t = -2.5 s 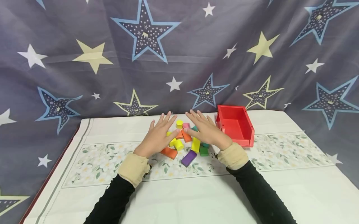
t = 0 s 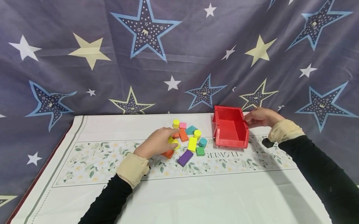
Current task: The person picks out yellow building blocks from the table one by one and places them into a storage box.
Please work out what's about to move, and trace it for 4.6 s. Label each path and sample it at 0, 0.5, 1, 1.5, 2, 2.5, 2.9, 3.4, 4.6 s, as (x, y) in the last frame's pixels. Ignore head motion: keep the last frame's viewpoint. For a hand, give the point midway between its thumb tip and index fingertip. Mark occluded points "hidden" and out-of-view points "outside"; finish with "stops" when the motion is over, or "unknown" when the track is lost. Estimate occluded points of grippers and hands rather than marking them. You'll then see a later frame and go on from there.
yellow cylinder block: (176, 144) (176, 144) (176, 144) (178, 144) (179, 145) (179, 145) (178, 145) (179, 143) (185, 133)
left hand: (175, 138) (177, 144) (176, 143) (177, 145) (176, 147) (175, 146) (175, 147) (176, 146) (181, 137)

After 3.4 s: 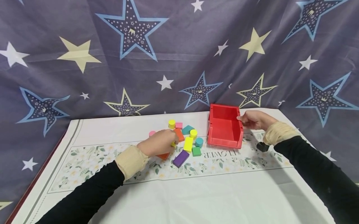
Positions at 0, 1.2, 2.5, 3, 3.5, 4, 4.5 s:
yellow cylinder block: (174, 144) (178, 133) (173, 130) (184, 127) (210, 108) (225, 89) (226, 88)
left hand: (171, 147) (175, 138) (170, 133) (182, 129) (207, 113) (215, 89) (218, 90)

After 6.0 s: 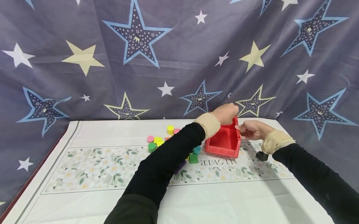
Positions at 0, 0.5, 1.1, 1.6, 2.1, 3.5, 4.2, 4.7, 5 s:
left hand: (227, 120) (226, 122) (228, 124) (228, 127) (228, 128) (228, 128) (227, 129) (225, 120) (221, 114)

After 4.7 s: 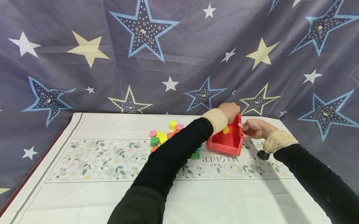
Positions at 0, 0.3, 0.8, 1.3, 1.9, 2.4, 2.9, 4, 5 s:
left hand: (229, 117) (225, 111) (210, 107) (202, 117) (196, 129) (194, 135) stops

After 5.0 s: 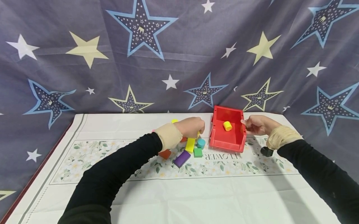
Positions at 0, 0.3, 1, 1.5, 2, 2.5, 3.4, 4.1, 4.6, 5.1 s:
yellow cylinder block: (198, 134) (198, 134) (203, 126) (212, 121) (221, 119) (229, 119) (233, 117) hidden hidden hidden
left hand: (196, 135) (196, 133) (200, 125) (206, 118) (220, 118) (226, 115) (231, 113) (231, 111) (231, 112) (229, 114)

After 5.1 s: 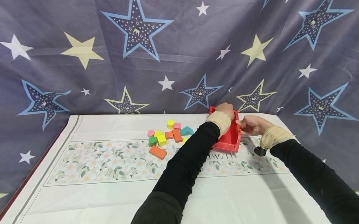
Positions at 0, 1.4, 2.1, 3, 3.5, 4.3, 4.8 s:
left hand: (224, 115) (221, 119) (223, 117) (210, 105) (187, 103) (174, 112) (170, 120)

